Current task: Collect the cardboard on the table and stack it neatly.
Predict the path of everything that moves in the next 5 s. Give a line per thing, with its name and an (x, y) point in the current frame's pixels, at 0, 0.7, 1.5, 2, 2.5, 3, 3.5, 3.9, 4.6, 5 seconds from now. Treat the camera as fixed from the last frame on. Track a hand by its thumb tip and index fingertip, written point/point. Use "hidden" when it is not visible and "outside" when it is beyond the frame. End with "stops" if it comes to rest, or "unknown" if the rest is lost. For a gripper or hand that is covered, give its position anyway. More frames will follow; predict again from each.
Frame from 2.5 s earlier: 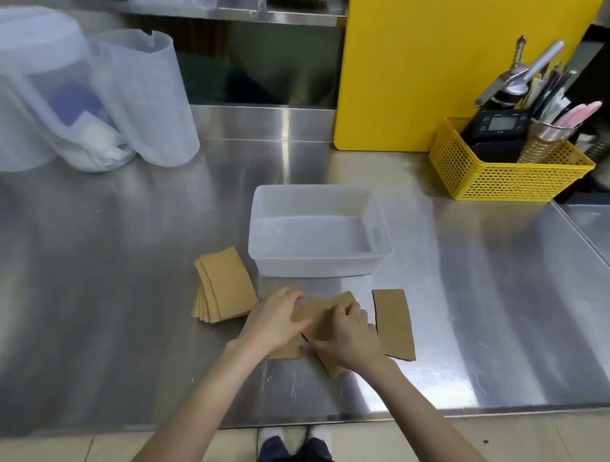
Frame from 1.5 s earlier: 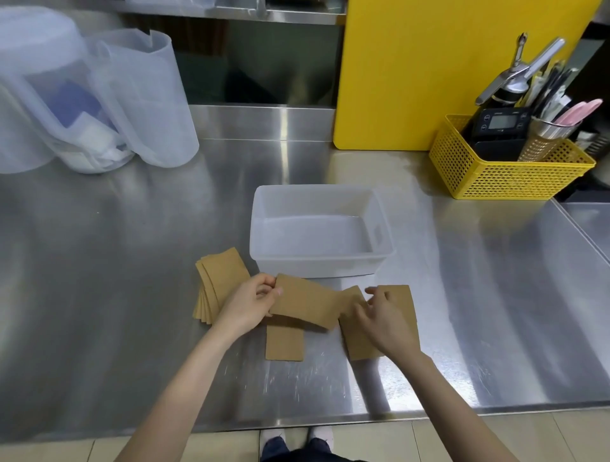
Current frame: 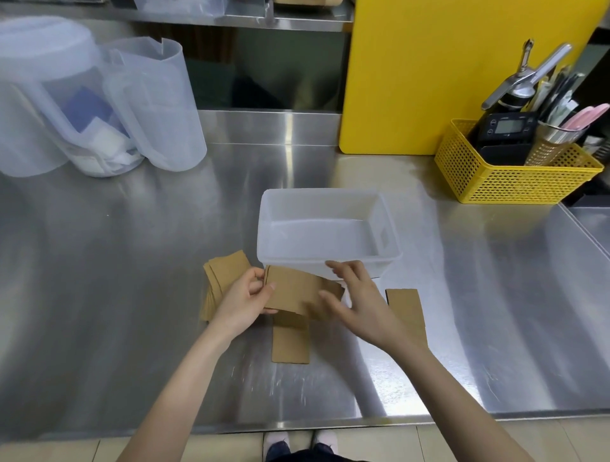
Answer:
brown cardboard sleeve: (297, 291) (312, 297) (287, 294) (271, 293) (229, 297) (235, 295) (239, 296) (273, 299) (326, 312) (329, 316)
brown cardboard sleeve: (408, 316) (405, 315) (297, 297) (272, 296) (223, 299) (229, 297) hidden hidden hidden hidden
brown cardboard sleeve: (291, 337) (291, 337) (291, 337) (291, 337) (283, 326) (298, 313) (283, 295) (274, 299) hidden hidden
left hand: (273, 278)/(276, 277) (283, 280)/(287, 280) (266, 278)/(272, 278) (237, 284)/(238, 279) (193, 293)/(194, 286) (198, 290)/(199, 284) (227, 288)/(230, 281) (251, 287)/(248, 279) (305, 316)/(304, 299) (308, 321)/(305, 300)
right hand: (325, 290)/(329, 261) (389, 330)/(418, 319) (310, 320)/(295, 277) (305, 293)/(307, 267) (273, 332)/(309, 313) (313, 311)/(318, 297) (305, 284)/(296, 275) (291, 288)/(291, 277) (352, 312)/(346, 288) (359, 322)/(349, 296)

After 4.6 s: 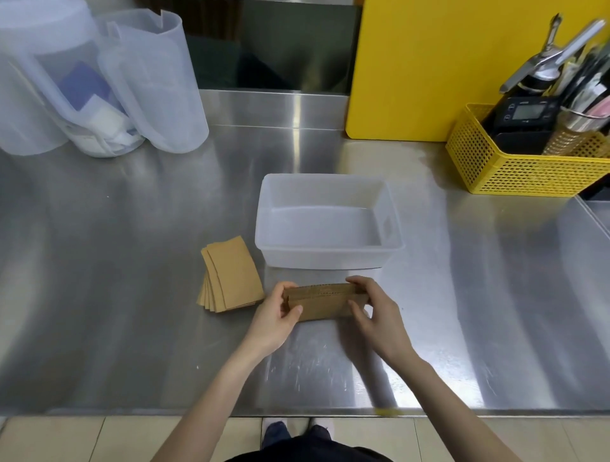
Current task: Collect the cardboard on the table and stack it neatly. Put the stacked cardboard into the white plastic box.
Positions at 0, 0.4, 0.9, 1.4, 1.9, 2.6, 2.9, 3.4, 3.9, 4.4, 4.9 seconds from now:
brown cardboard sleeve: (324, 301) (326, 305) (323, 302) (285, 272) (233, 261) hidden hidden hidden hidden hidden hidden
stack of brown cardboard sleeves: (231, 274) (231, 274) (231, 274) (231, 274) (231, 274) (215, 260) (215, 259) (213, 273) (224, 294) (291, 260) (298, 272)
left hand: (302, 304)/(301, 287) (306, 310)/(303, 289) (298, 302)/(298, 291) (254, 266)/(254, 254) (215, 236)/(215, 228) (223, 254)/(194, 243) (226, 254)/(222, 250) (222, 271)/(217, 255) (236, 301)/(216, 263) (294, 288)/(275, 236) (303, 309)/(296, 273)
right hand: (350, 303)/(345, 277) (358, 312)/(348, 286) (356, 307)/(346, 290) (313, 278)/(306, 264) (250, 267)/(259, 274) (241, 261)/(257, 259) (230, 263)/(240, 270) (230, 280)/(232, 281) (240, 306)/(246, 282) (300, 289)/(310, 247) (303, 308)/(316, 251)

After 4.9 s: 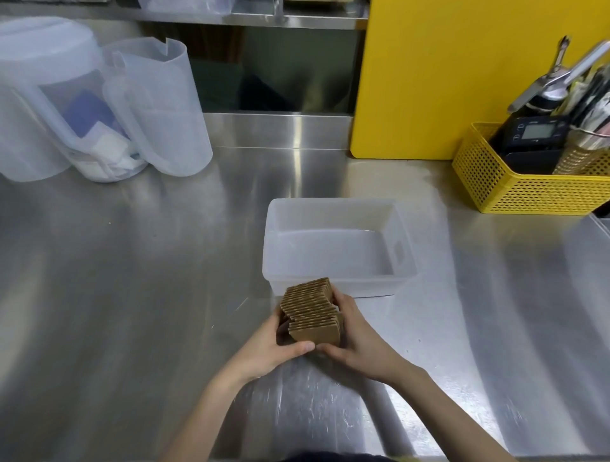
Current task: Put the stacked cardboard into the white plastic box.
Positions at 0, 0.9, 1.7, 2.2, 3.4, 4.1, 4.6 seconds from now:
stack of brown cardboard sleeves: (312, 311) (313, 318) (318, 329) (321, 330) (320, 325) (310, 220) (309, 218)
left hand: (315, 345)/(307, 306) (316, 349)/(311, 301) (294, 355)/(281, 298) (303, 357)/(290, 303) (296, 344)/(294, 294) (298, 205)/(300, 185) (308, 213)/(304, 210)
right hand: (314, 344)/(326, 281) (323, 355)/(329, 294) (332, 360)/(335, 287) (346, 354)/(346, 298) (344, 345)/(344, 291) (320, 251)/(328, 207) (312, 249)/(317, 232)

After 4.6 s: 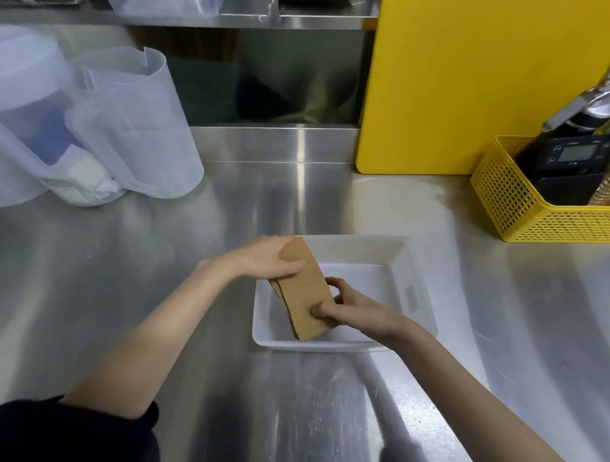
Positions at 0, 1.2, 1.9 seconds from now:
stack of brown cardboard sleeves: (305, 289) (306, 297) (284, 302)
left hand: (306, 262)/(302, 258) (267, 256)/(259, 239) (263, 276)/(267, 264)
right hand: (311, 307)/(317, 278) (301, 296)/(314, 293) (276, 302)/(295, 294)

